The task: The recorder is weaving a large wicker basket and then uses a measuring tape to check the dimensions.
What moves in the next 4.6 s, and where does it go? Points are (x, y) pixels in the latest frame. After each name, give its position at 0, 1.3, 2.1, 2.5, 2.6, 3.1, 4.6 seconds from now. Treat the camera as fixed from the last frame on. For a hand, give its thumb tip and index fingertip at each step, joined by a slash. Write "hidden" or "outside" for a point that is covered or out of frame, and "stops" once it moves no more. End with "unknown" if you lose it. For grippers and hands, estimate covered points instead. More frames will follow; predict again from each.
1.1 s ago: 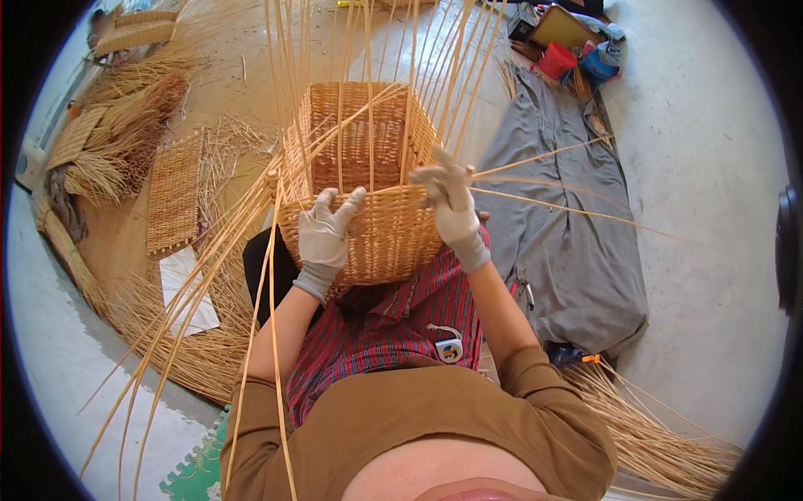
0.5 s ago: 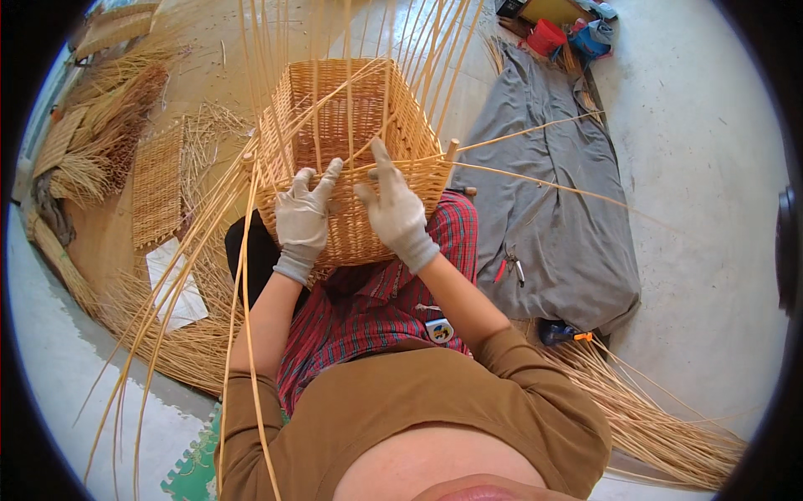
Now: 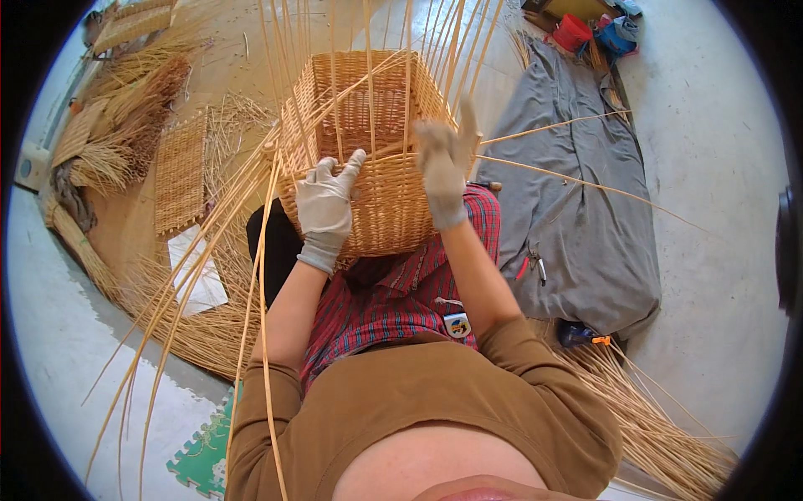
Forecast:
large wicker basket: (369, 157) (365, 161) (358, 159) (350, 156) (376, 163) stops
long wicker strand: hidden (174, 267) (169, 283) (164, 306) (240, 333) (275, 325) (481, 135)
left hand: (345, 187)/(359, 154) (287, 208)/(264, 179) (271, 212)/(263, 180) (276, 208)/(262, 178) (282, 204)/(270, 177) (329, 156)/(328, 160) (427, 176)/(444, 139)
right hand: (418, 148)/(433, 121) (288, 109)/(351, 104) (260, 88)/(250, 99) (341, 142)/(326, 142) (366, 146)/(354, 145) (343, 102)/(337, 60) (506, 105)/(507, 88)

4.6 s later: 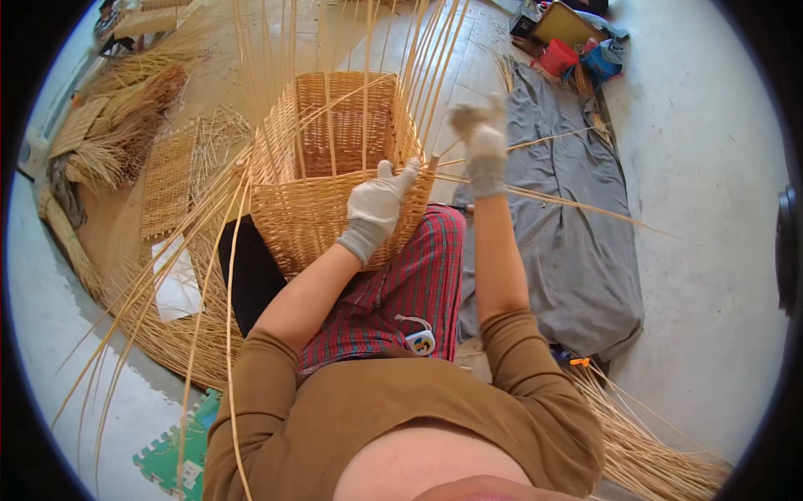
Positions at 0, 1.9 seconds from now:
long wicker strand: (447, 149) (508, 195)
left hand: (395, 191)/(412, 154) (183, 201)/(200, 185)
right hand: (475, 120)/(476, 103) (357, 173)/(349, 203)

